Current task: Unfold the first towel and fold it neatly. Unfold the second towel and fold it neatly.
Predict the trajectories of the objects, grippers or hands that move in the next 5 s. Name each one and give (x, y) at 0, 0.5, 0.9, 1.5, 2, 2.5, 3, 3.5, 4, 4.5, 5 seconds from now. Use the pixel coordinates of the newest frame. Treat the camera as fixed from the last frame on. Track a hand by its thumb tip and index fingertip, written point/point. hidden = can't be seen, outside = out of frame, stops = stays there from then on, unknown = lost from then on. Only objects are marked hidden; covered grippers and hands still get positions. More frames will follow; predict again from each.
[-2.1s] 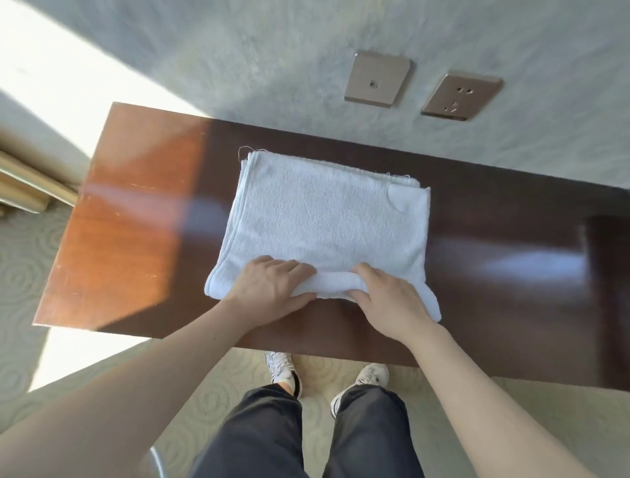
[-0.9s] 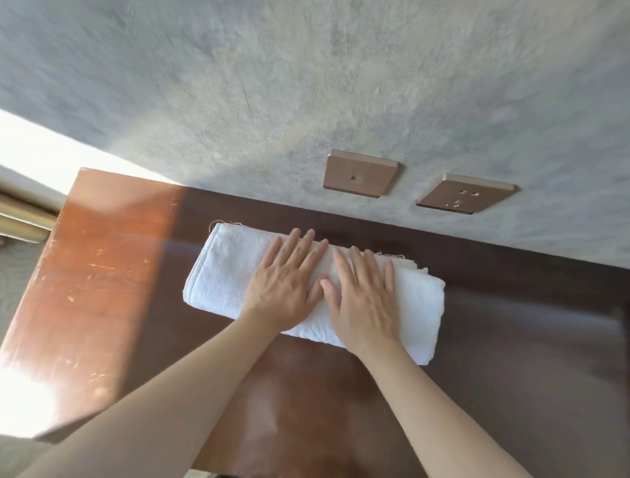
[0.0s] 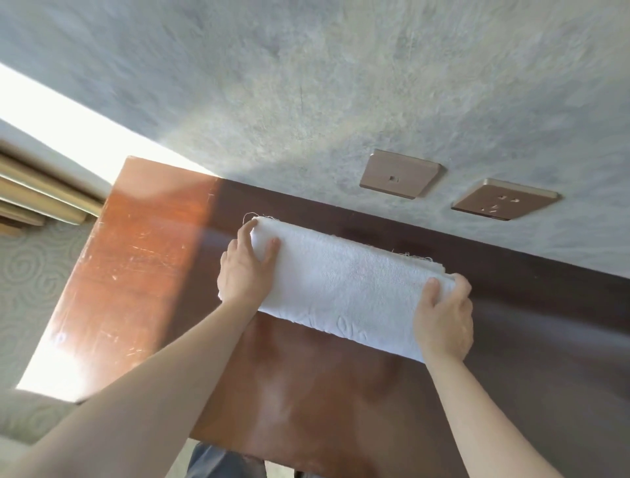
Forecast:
white towel with embossed logo: (343, 289) (256, 266) (193, 221) (188, 210) stops
left hand: (274, 237)/(253, 220) (188, 215)/(177, 198) (127, 173)/(117, 161) (151, 191)/(161, 173) (144, 191)/(147, 163) (141, 193)/(146, 165) (137, 191)/(137, 159) (188, 259)/(207, 217) outside unknown
right hand: (436, 282)/(456, 277) (344, 258)/(361, 255) (276, 202)/(290, 204) (204, 203)/(222, 187) (223, 211)/(252, 189) (229, 212)/(264, 192) (239, 218)/(264, 193) (254, 272)/(293, 243) outside unknown

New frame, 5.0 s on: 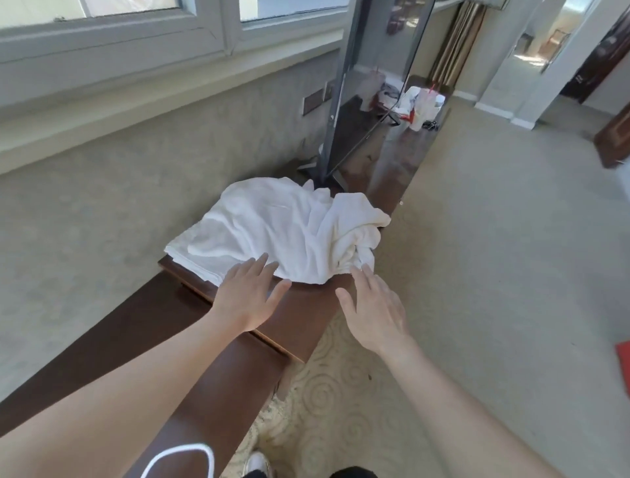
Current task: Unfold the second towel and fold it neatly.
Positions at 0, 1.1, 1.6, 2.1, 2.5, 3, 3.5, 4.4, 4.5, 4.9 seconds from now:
white towel with frayed patch: (300, 227) (322, 221) (314, 207) (183, 434) outside outside outside outside outside outside
left hand: (285, 280)/(275, 261) (278, 241)/(278, 235) (269, 215)/(255, 224) (141, 454)/(71, 469) outside outside outside outside outside outside
right hand: (342, 288)/(354, 265) (302, 242)/(305, 235) (293, 208)/(294, 214) (144, 392)/(183, 375) outside outside outside outside outside outside

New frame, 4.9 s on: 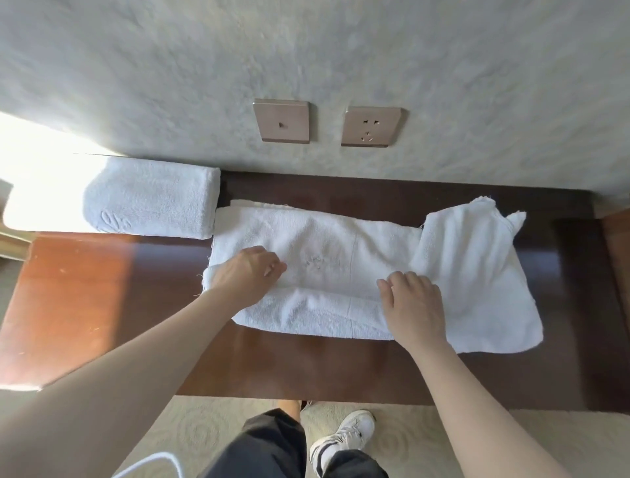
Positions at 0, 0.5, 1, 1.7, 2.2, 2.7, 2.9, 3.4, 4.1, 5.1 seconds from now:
white towel with frayed patch: (369, 278) (364, 286) (363, 295) (365, 283) (365, 283) (365, 283) (365, 283) (365, 283) (374, 276) (391, 284)
left hand: (283, 260)/(274, 271) (290, 326)/(271, 266) (288, 297)/(281, 258) (262, 314)/(255, 278) (319, 321)/(319, 287) (407, 310)/(406, 276) (410, 311)/(410, 278) (470, 297)/(467, 263) (468, 296)/(464, 259) (523, 224)/(508, 219)
right hand: (386, 280)/(394, 293) (294, 269)/(302, 236) (300, 269)/(314, 238) (346, 309)/(358, 276) (355, 309)/(365, 277) (438, 302)/(457, 277) (470, 327)/(490, 301) (513, 293)/(533, 282) (521, 290)/(532, 298) (542, 298)/(548, 311)

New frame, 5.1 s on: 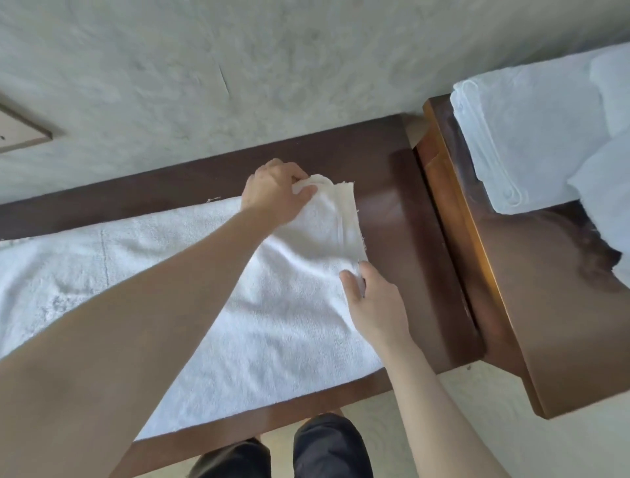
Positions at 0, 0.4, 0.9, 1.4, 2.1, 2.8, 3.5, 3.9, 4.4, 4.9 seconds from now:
white towel with frayed patch: (167, 310) (189, 315) (188, 316) (192, 316) (189, 314) (198, 310) (205, 314) (203, 311) (176, 313) (176, 313)
left hand: (315, 183)/(305, 180) (315, 171)/(330, 170) (344, 188)/(300, 190) (326, 174)/(353, 151) (336, 180)/(336, 186) (344, 162)/(351, 158) (365, 173)/(355, 183) (373, 190)/(335, 194) (309, 149)/(305, 141) (247, 231)/(225, 197)
right hand: (344, 271)/(350, 287) (353, 301)/(359, 302) (353, 312)/(356, 316) (349, 300)/(343, 289) (352, 283)/(344, 281) (377, 307)/(379, 335) (390, 324)/(397, 346) (400, 328)/(401, 329) (379, 289)/(377, 254) (294, 223)/(314, 188)

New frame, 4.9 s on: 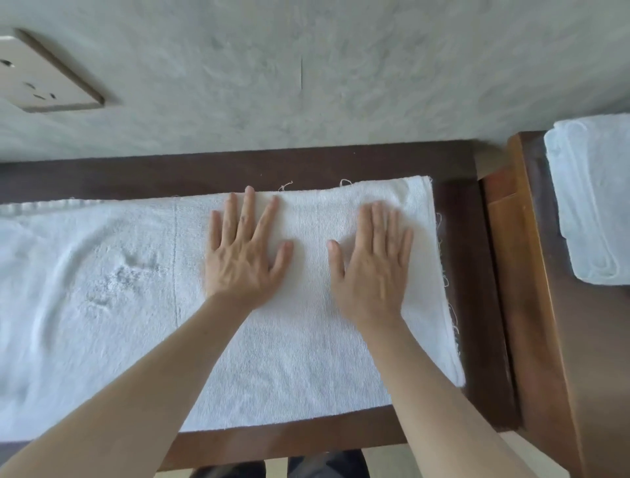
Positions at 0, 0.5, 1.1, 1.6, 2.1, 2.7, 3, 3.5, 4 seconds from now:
left hand: (286, 238)/(269, 196) (287, 261)/(280, 217) (276, 325)/(277, 278) (264, 348)/(266, 299) (198, 347)/(195, 299) (83, 329)/(71, 284) (49, 278)/(32, 235) (64, 279)/(47, 237) (68, 362)/(55, 314)
right hand: (338, 240)/(367, 206) (312, 269)/(328, 228) (351, 336)/(375, 299) (384, 335)/(415, 305) (239, 327)/(264, 288) (124, 306)/(138, 262) (128, 306)/(137, 260) stops

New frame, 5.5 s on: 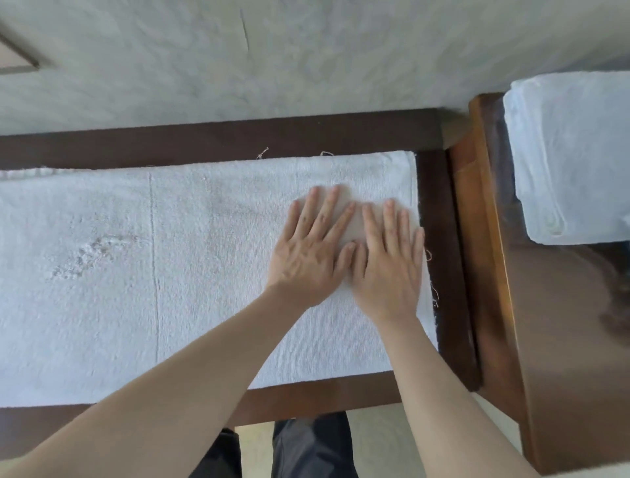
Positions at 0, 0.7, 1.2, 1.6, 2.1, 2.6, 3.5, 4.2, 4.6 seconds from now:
white towel with frayed patch: (177, 276) (181, 273) (152, 287) (45, 300) (39, 300) (47, 292) (38, 291) (37, 279) (43, 279)
left hand: (349, 242)/(347, 201) (396, 192)/(380, 180) (127, 211)/(121, 192) outside outside outside outside outside outside
right hand: (362, 241)/(372, 205) (358, 251)/(373, 266) (65, 313)/(89, 304) outside outside outside outside outside (47, 247)/(70, 202)

